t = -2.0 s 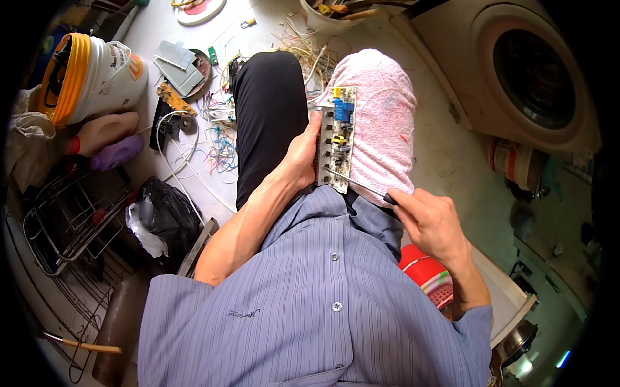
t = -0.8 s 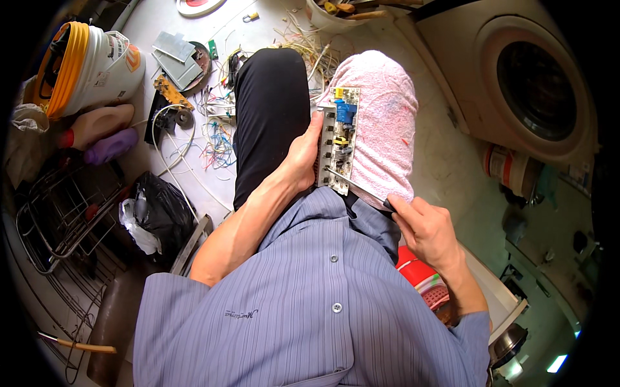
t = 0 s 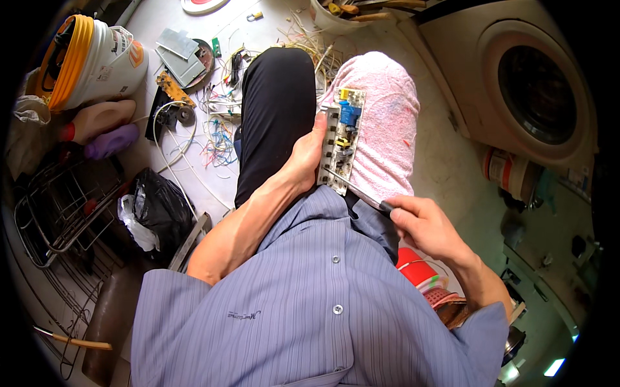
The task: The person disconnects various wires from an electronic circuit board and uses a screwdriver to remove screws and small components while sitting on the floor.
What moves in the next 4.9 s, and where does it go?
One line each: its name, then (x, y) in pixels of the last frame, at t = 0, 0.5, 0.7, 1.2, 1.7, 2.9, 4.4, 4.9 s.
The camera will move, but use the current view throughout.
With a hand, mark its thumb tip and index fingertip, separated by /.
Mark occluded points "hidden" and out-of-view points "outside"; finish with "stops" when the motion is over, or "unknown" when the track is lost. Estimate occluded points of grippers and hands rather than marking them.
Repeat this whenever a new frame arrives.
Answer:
circuit board with heat sink: (341, 139) (345, 138) (345, 140) (343, 139) (342, 139) (337, 143) (345, 90) (342, 95)
long black-handled screwdriver: (369, 198) (368, 199) (367, 199) (366, 199) (365, 199) (424, 128) (330, 32) (325, 35)
left hand: (321, 113)/(349, 128) (323, 115)/(351, 129) (322, 113)/(351, 129) (320, 114)/(349, 128) (317, 113)/(347, 128) (317, 113)/(346, 127) (336, 104)/(345, 106) (333, 114)/(341, 108)
right hand: (394, 218)/(380, 208) (386, 216)/(378, 207) (387, 214)/(379, 201) (384, 214)/(377, 201) (382, 213)/(378, 201) (419, 179)/(425, 175) (339, 42)/(338, 55) (336, 50)/(334, 58)

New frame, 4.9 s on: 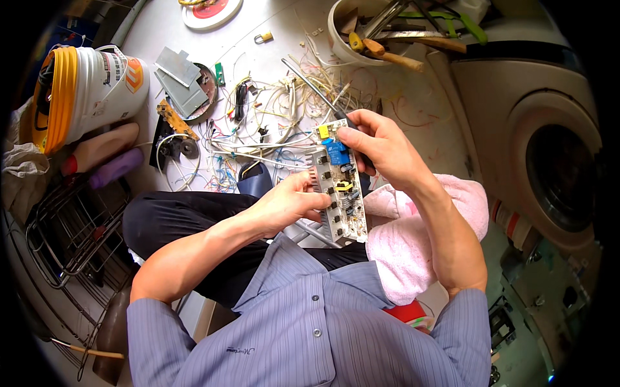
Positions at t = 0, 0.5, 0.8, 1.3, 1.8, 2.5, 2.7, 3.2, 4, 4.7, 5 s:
circuit board with heat sink: (341, 181) (338, 186) (337, 191) (337, 187) (337, 179) (334, 185) (335, 185) (332, 178) (330, 175) (331, 174) (332, 170)
long black-handled screwdriver: (329, 104) (325, 106) (324, 108) (323, 106) (327, 101) (312, 111) (314, 112) (317, 100) (319, 102) (319, 102) (321, 94)
left hand: (329, 200)/(340, 187) (326, 203)/(340, 191) (321, 210)/(337, 198) (330, 206)/(341, 194) (336, 202)/(331, 191) (345, 201)/(319, 187) (346, 199)/(320, 186) (346, 197)/(313, 184) (337, 193)/(314, 180) (339, 188)/(320, 183) (331, 183)/(316, 181)
right hand: (339, 130)/(338, 132) (334, 130)/(337, 142) (330, 130)/(335, 144) (331, 128)/(333, 138) (347, 125)/(338, 125) (336, 125)/(326, 132) (338, 130)/(327, 132) (336, 118)/(327, 121) (339, 119)/(329, 122) (342, 120)/(334, 124) (345, 112)/(335, 119)

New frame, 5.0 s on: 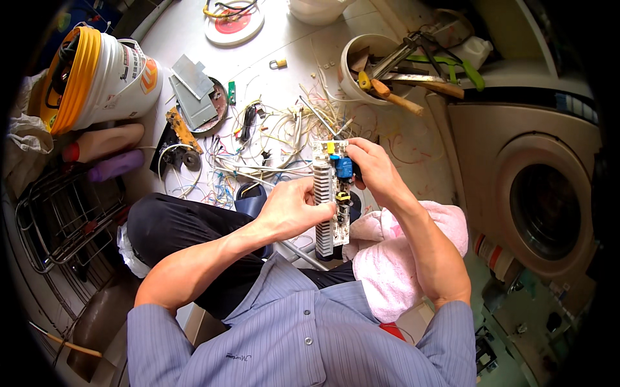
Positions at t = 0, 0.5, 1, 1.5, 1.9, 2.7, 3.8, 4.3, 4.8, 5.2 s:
circuit board with heat sink: (331, 196) (337, 194) (337, 197) (333, 189) (329, 182) (334, 197) (333, 183) (334, 184) (333, 185) (337, 192)
left hand: (331, 208)/(315, 205) (323, 202)/(317, 205) (320, 207)/(316, 210) (323, 204)/(311, 196) (321, 204)/(301, 191) (322, 204)/(317, 208) (322, 203)/(311, 191) (322, 204)/(311, 190) (323, 203)/(312, 193) (331, 203)/(316, 201)
right hand: (348, 146)/(338, 151) (348, 143)/(339, 152) (345, 146)/(339, 159) (342, 154)/(338, 146) (331, 166)/(343, 140) (332, 148)/(333, 162) (344, 158)/(336, 146) stops

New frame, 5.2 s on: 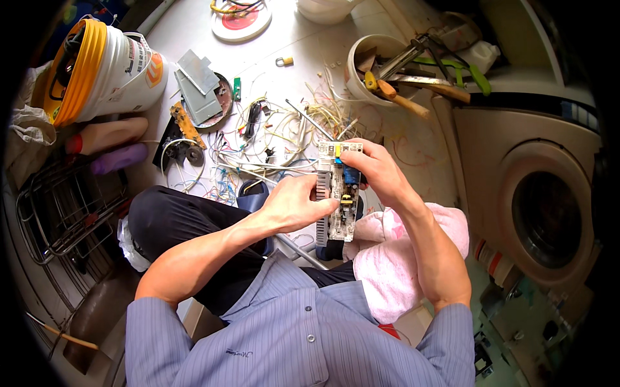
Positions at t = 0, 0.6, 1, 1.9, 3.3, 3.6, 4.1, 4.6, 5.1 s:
circuit board with heat sink: (338, 192) (340, 212) (339, 216) (312, 149) (296, 110) (323, 118) (361, 228) (345, 255) (345, 253)
long black-handled screwdriver: (325, 134) (327, 141) (329, 141) (369, 108) (311, 186) stops
shorter black-handled screwdriver: hidden hidden hidden hidden hidden (369, 191) (462, 236) (383, 274) (378, 286)
left hand: (332, 203)/(317, 200) (329, 205)/(330, 215) (328, 205)/(335, 214) (311, 136)/(317, 140) (279, 80)/(294, 74) (311, 82)/(321, 69) (376, 241)/(373, 168) (364, 261)/(361, 208) (348, 223)/(359, 235)
right hand: (344, 155)/(336, 156) (343, 139)/(337, 166) (339, 138)/(340, 172) (372, 124)/(364, 122) (351, 181)/(355, 179) (375, 186)/(372, 183) (470, 253)/(468, 242) (391, 287)/(394, 278) (388, 299)/(390, 291)

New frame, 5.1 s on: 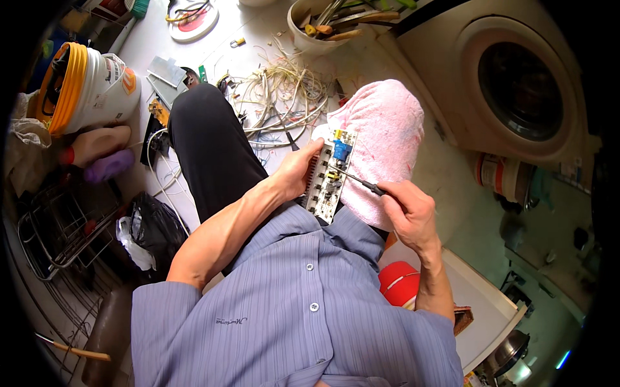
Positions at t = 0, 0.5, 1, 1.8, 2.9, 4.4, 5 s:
circuit board with heat sink: (328, 175) (327, 179) (328, 178) (329, 179) (328, 178) (308, 177) (308, 176)
shorter black-handled screwdriver: (367, 185) (359, 184) (358, 184) (361, 182) (357, 182) (333, 182) (331, 179)
left hand: (321, 142)/(337, 153) (324, 138)/(342, 154) (317, 134)/(341, 149) (319, 136)/(340, 147) (321, 139)/(340, 151) (305, 139)/(319, 154) (297, 137)/(318, 155)
right hand: (385, 198)/(382, 186) (373, 196)/(371, 184) (373, 194)/(369, 183) (375, 190)/(372, 181) (373, 191)/(366, 182) (344, 185)/(344, 188) (341, 182)/(348, 187)

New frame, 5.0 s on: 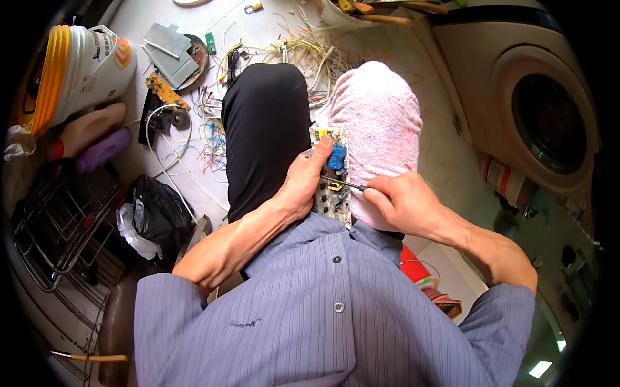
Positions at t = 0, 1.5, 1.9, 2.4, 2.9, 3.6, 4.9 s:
circuit board with heat sink: (332, 178) (340, 177) (342, 180) (342, 179) (343, 180) (337, 165) (362, 112)
shorter black-handled screwdriver: (358, 187) (366, 184) (370, 191) (369, 189) (364, 188) (383, 131) hidden
left hand: (326, 136)/(344, 154) (335, 137)/(351, 148) (338, 139)/(353, 148) (322, 127)/(351, 142) (323, 131)/(348, 146) (308, 117)/(338, 124) (360, 124)/(361, 113)
right hand: (369, 192)/(374, 195) (380, 192)/(385, 197) (378, 204)/(392, 199) (376, 200)/(392, 198) (388, 203)/(392, 194) (366, 157)/(378, 154) (349, 71)/(342, 76)

